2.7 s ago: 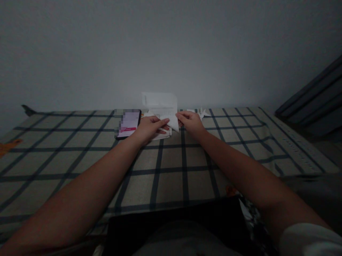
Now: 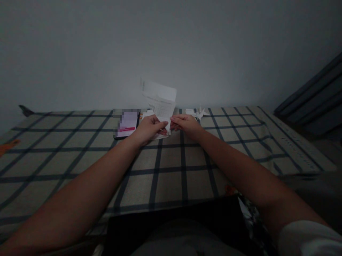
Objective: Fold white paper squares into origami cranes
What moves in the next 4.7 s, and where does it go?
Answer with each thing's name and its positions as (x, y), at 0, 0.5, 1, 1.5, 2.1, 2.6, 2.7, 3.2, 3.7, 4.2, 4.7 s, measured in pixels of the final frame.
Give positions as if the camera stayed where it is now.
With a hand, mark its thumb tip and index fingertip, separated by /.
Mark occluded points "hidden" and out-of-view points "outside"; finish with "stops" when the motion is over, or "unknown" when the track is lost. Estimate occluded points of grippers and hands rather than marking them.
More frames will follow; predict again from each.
partly folded white printed paper: (162, 103) (165, 101) (165, 99) (168, 97) (169, 96) (169, 95) (169, 95) (170, 96) (166, 97) (158, 107) (164, 113)
left hand: (171, 124)/(167, 125) (172, 122)/(168, 128) (172, 122)/(165, 128) (173, 124)/(167, 127) (173, 124)/(166, 126) (173, 125)/(170, 126) (173, 126)/(170, 126) (174, 127)/(169, 125) (173, 123)/(166, 128) (165, 114)/(163, 115) (170, 120)/(168, 120)
right hand: (169, 119)/(170, 124) (169, 118)/(171, 120) (169, 118)/(170, 121) (170, 116)/(172, 119) (171, 115)/(172, 120) (172, 114)/(173, 119) (172, 113)/(173, 119) (172, 114)/(174, 119) (170, 116)/(172, 120) (167, 125)/(170, 128) (173, 113)/(173, 118)

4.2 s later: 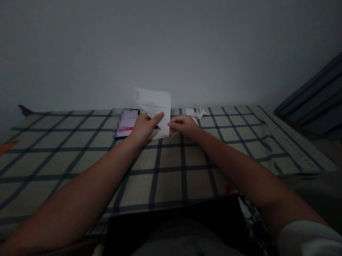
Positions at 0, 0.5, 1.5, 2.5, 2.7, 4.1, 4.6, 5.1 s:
partly folded white printed paper: (158, 107) (164, 113) (163, 112) (167, 110) (167, 111) stops
left hand: (165, 114)/(162, 115) (170, 119)/(168, 120) (169, 118)/(166, 119) (166, 114)/(165, 122) (166, 116)/(164, 121) (160, 112)/(158, 116) (158, 112)/(155, 114) (154, 111)/(152, 112)
right hand: (167, 124)/(169, 128) (173, 113)/(173, 118) (171, 114)/(172, 119) (175, 112)/(176, 117) (176, 112)/(176, 117) stops

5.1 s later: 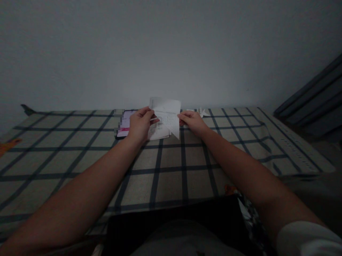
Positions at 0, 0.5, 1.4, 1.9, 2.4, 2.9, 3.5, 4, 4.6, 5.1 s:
partly folded white printed paper: (168, 114) (168, 114) (169, 113) (165, 111) (166, 109) (166, 106) (169, 105) (173, 101) (177, 97) (179, 96)
left hand: (156, 111)/(154, 112) (154, 108)/(153, 110) (169, 119)/(167, 123) (166, 117)/(162, 122) (169, 120)/(167, 128) (169, 122)/(167, 126) (172, 123)/(167, 126) (174, 126)/(169, 128) (173, 123)/(172, 130) (173, 123)/(173, 130)
right hand: (176, 115)/(178, 120) (176, 114)/(179, 120) (177, 113)/(177, 117) (174, 118)/(174, 119) (173, 120)/(174, 123) (172, 120)/(174, 123) (171, 123)/(173, 123) (172, 120)/(173, 120) (173, 118)/(176, 119) (174, 116)/(178, 118)

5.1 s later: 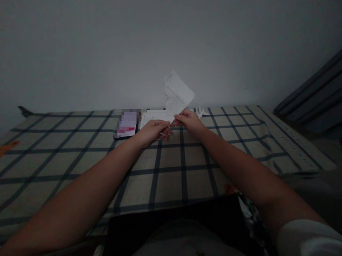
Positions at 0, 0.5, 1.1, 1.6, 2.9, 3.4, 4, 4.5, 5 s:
partly folded white printed paper: (177, 95) (173, 102) (168, 112) (170, 112) (170, 111) (169, 112) (169, 113) (166, 114) (169, 108)
left hand: (172, 123)/(172, 129) (173, 124)/(170, 129) (169, 121)/(168, 121) (168, 119)/(165, 123) (165, 118)/(165, 117) (162, 114)/(162, 115) (162, 115)/(160, 116) (154, 109)/(153, 114) (155, 109)/(152, 111)
right hand: (172, 116)/(177, 118) (173, 120)/(176, 121) (172, 116)/(175, 120) (175, 113)/(176, 117) (175, 113)/(177, 119) (175, 114)/(177, 119) (174, 115)/(175, 119) (173, 116)/(176, 122) (179, 108)/(178, 110)

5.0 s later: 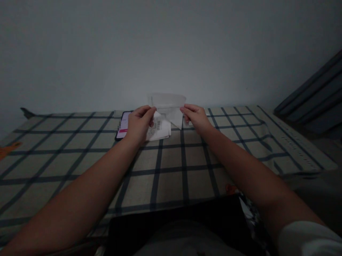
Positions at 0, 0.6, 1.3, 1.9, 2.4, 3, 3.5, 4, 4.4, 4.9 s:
partly folded white printed paper: (169, 109) (166, 108) (171, 114) (166, 119) (169, 123) (168, 120) (167, 121) (164, 119) (155, 113) (148, 110)
left hand: (155, 109)/(153, 112) (160, 118)/(156, 113) (173, 125)/(171, 117) (173, 123)/(171, 122) (170, 120)/(169, 119) (173, 123)/(170, 120) (172, 125)/(170, 117) (170, 120)/(167, 117) (161, 112)/(158, 109) (160, 112)/(155, 108)
right hand: (179, 108)/(179, 111) (178, 113)/(177, 111) (178, 112)/(180, 102) (174, 117)/(173, 118) (173, 116)/(173, 116) (174, 113)/(174, 114) (173, 114)/(175, 119) (171, 116)/(172, 118) (168, 121)/(169, 122) (167, 123)/(169, 127)

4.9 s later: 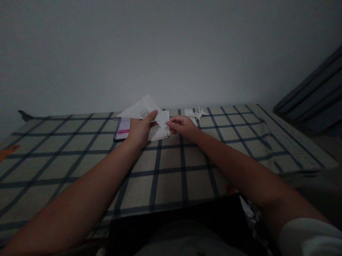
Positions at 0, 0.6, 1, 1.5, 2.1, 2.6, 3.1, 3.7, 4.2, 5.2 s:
partly folded white printed paper: (145, 110) (148, 112) (150, 112) (157, 116) (160, 120) (161, 121) stops
left hand: (157, 112)/(153, 108) (161, 114)/(157, 111) (164, 118)/(161, 113) (167, 122)/(165, 118) (170, 125)/(168, 120) (171, 126)/(170, 121) (171, 125)/(171, 123) (169, 122)/(170, 121) (169, 120)/(169, 126) (171, 124)/(170, 123)
right hand: (166, 123)/(168, 127) (164, 125)/(169, 129) (165, 124)/(171, 129) (168, 119)/(171, 124) (168, 119)/(172, 123) (169, 117)/(173, 122) (169, 114)/(174, 120) stops

